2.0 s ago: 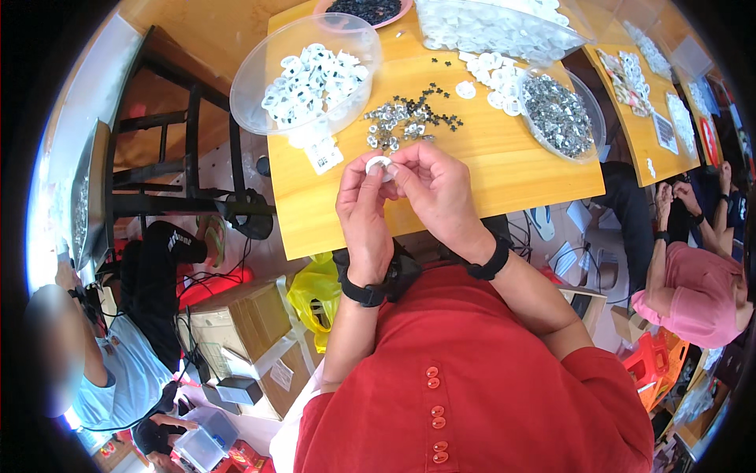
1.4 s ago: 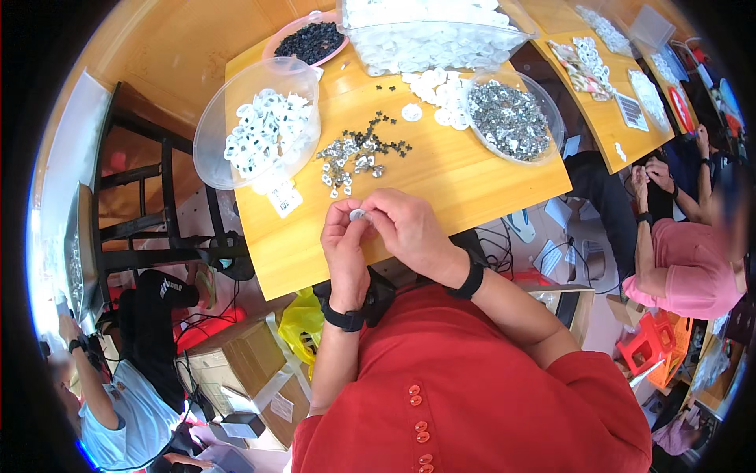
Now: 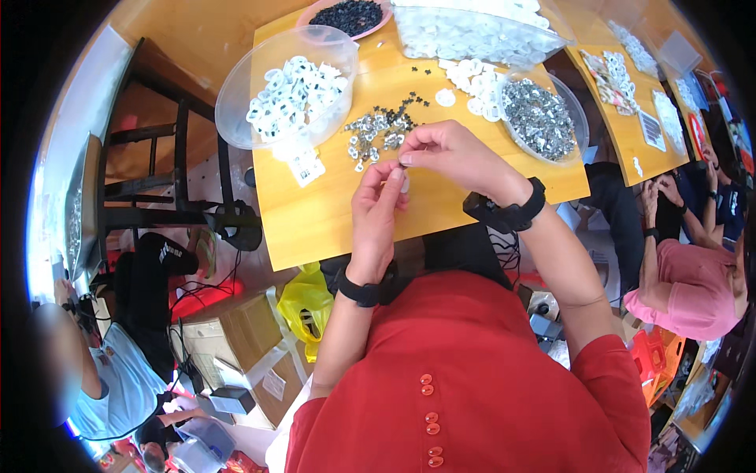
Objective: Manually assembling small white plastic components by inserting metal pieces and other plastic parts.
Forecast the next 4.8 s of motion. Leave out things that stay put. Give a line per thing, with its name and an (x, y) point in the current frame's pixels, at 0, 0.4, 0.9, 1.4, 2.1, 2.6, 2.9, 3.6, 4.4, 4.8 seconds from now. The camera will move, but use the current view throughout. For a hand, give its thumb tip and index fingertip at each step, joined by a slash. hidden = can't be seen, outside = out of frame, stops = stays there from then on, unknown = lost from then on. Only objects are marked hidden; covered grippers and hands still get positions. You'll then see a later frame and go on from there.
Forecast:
white round plastic cap: (403, 183) (394, 191) (393, 191) (390, 178) (384, 175) (382, 185) (388, 188) (385, 184) (392, 188) (392, 183)
small black cross-shaped piece: (402, 166) (390, 173) (394, 174) (399, 175) hidden hidden hidden hidden (390, 186) (388, 180)
left hand: (398, 172)/(405, 166) (382, 174)/(391, 174) (381, 178)/(388, 175) (373, 178)/(382, 158) (374, 185)/(380, 166) (383, 193)/(377, 179) (391, 196)/(384, 183) (388, 193)/(385, 178) (378, 191)/(385, 180) (377, 188)/(382, 177)
right hand: (405, 157)/(405, 160) (404, 171)/(403, 168) (402, 178)/(399, 172) (412, 176)/(416, 173) (399, 180)/(406, 178) (392, 189)/(394, 188) (396, 191)/(397, 192) (396, 186)/(395, 187) (394, 184)/(391, 183) (399, 180)/(401, 176)

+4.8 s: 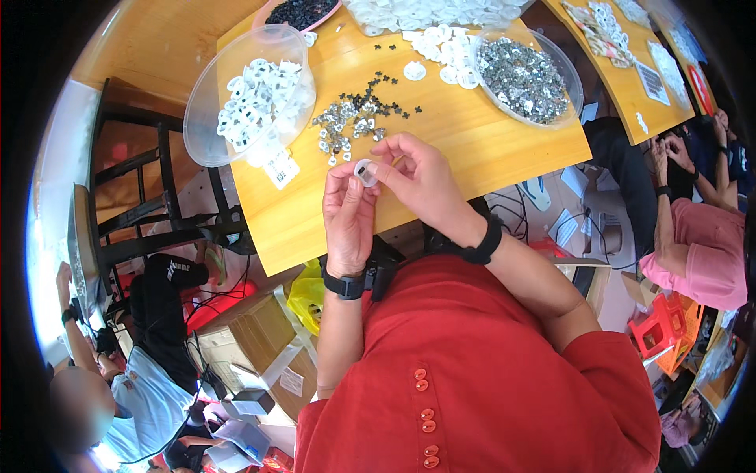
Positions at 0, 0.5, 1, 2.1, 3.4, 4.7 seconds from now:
white round plastic cap: (415, 71) (415, 71) (415, 71) (414, 77) (365, 170) (343, 205)
left hand: (351, 181)/(355, 168) (365, 185)/(360, 176) (360, 172)/(363, 161) (363, 182)/(362, 165) (357, 184)/(358, 182) (330, 200)/(338, 187)
right hand: (371, 169)/(375, 164) (377, 178)/(385, 177) (408, 164)/(406, 159) (422, 70)/(418, 67) (378, 160)/(378, 164) (357, 153)/(360, 151)

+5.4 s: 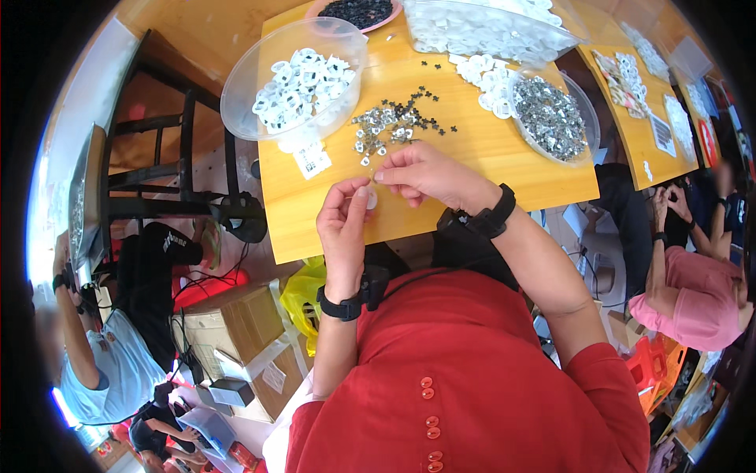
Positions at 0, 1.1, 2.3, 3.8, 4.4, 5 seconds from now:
small silver metal piece: (373, 180) (386, 189) hidden hidden hidden hidden
left hand: (362, 189)/(364, 181) (383, 194)/(375, 171) (378, 200)/(373, 177) (368, 187)/(370, 178) (366, 185)/(368, 172) (369, 185)/(370, 170)
right hand: (378, 175)/(383, 185) (398, 189)/(402, 190) (394, 197)/(390, 190) (389, 184)/(386, 184) stops

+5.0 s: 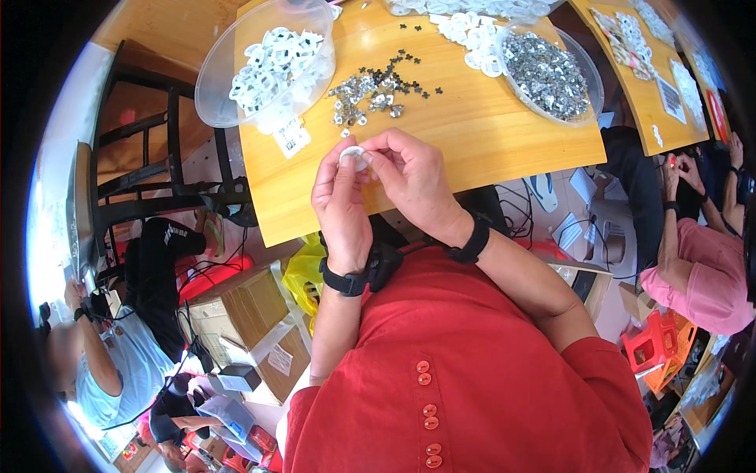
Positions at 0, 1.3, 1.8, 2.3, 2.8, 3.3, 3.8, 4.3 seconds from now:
white round plastic cap: (354, 158) (359, 161) (358, 162) (373, 156) (390, 152) (380, 152) (384, 154) (371, 160)
left hand: (348, 158)/(349, 142) (354, 163)/(356, 146) (346, 165)/(353, 145) (360, 159)/(364, 138) (380, 157)/(386, 136) (372, 157)/(377, 135) (374, 161)/(381, 137) (357, 166)/(364, 141)
right hand: (371, 155)/(369, 152) (377, 158)/(375, 152) (373, 157)/(366, 149) (456, 87)/(453, 82) outside outside outside (454, 96)/(456, 84)

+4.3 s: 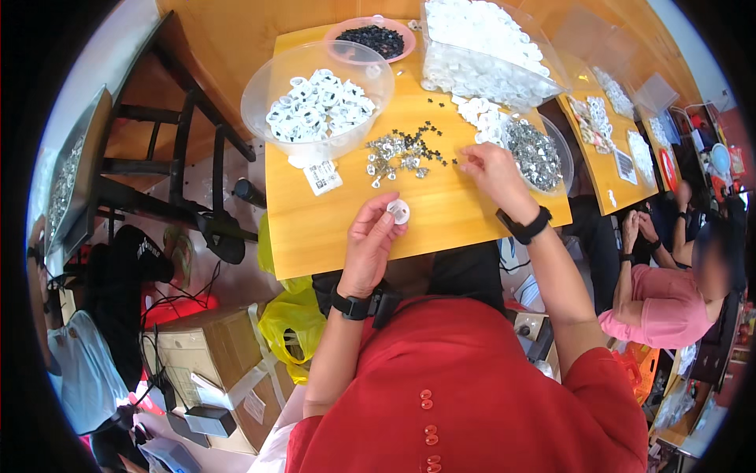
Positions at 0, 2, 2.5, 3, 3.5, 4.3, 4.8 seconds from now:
white round plastic cap: (398, 212) hidden hidden (409, 205) stops
small black cross-shaped piece: (455, 162) (421, 199) (420, 199) (419, 200) (416, 197) hidden hidden
left hand: (387, 215)/(392, 195) (412, 205)/(411, 202) (416, 215)/(415, 212) (396, 203)/(403, 191) (398, 206)/(397, 185) (398, 212)/(392, 190) (403, 215)/(402, 198)
right hand: (462, 168)/(465, 158) (436, 200)/(435, 195) (439, 208)/(433, 206) (435, 200)/(438, 194) (426, 201)/(431, 198) (417, 203)/(416, 202) (421, 205)/(418, 204)

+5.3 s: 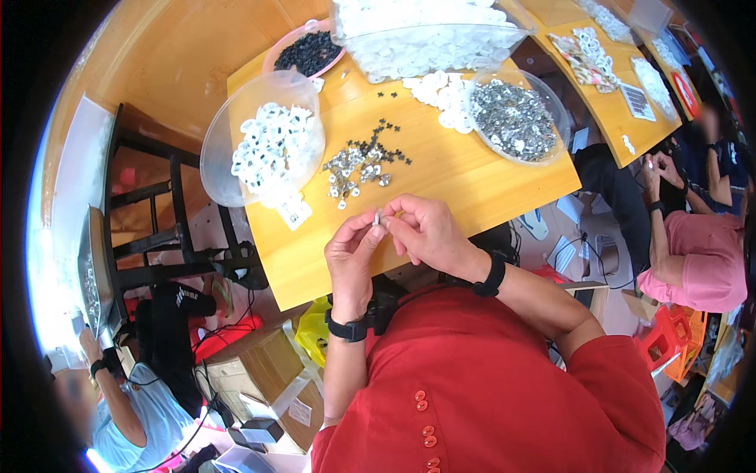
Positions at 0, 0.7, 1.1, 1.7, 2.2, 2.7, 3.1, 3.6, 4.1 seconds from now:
white round plastic cap: hidden hidden hidden hidden hidden hidden (395, 139) (389, 155) (389, 155)
white round plastic cap: hidden hidden hidden hidden hidden hidden (422, 149) (407, 182) (410, 172)
left hand: (379, 228)/(374, 213) (234, 459)/(285, 438) unknown
right hand: (388, 223)/(388, 225) (424, 174)/(423, 174) (437, 190)/(438, 194) (436, 146)/(441, 146) (397, 111)/(380, 92) (414, 109)/(402, 102) (429, 111)/(416, 102) (442, 175)/(436, 148) (412, 179)/(407, 163)

